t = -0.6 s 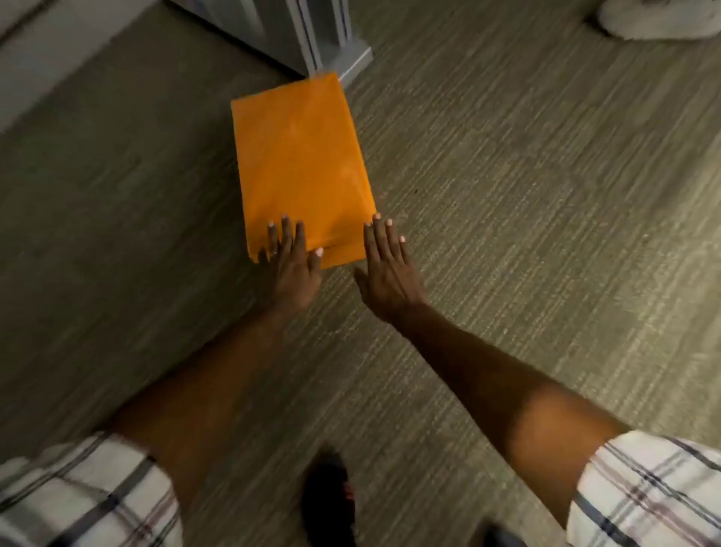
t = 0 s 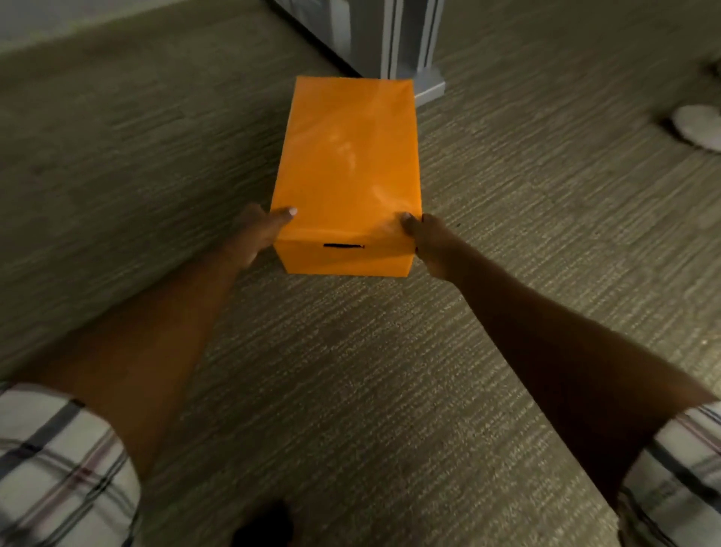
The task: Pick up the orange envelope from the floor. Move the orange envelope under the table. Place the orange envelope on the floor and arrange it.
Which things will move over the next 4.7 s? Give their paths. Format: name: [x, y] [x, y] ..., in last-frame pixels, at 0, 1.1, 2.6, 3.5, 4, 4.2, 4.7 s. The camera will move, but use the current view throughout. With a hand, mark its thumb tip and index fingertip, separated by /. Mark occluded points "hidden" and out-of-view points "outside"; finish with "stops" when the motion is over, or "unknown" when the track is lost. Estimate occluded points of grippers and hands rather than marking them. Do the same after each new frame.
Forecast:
orange box-shaped envelope: [349, 171] [274, 194] outside outside outside outside outside
left hand: [295, 207]/[272, 207] [235, 298]/[236, 282] outside outside outside outside outside
right hand: [400, 211]/[404, 218] [364, 248]/[357, 249] [112, 337]/[127, 343] [110, 340]/[112, 326] outside outside outside

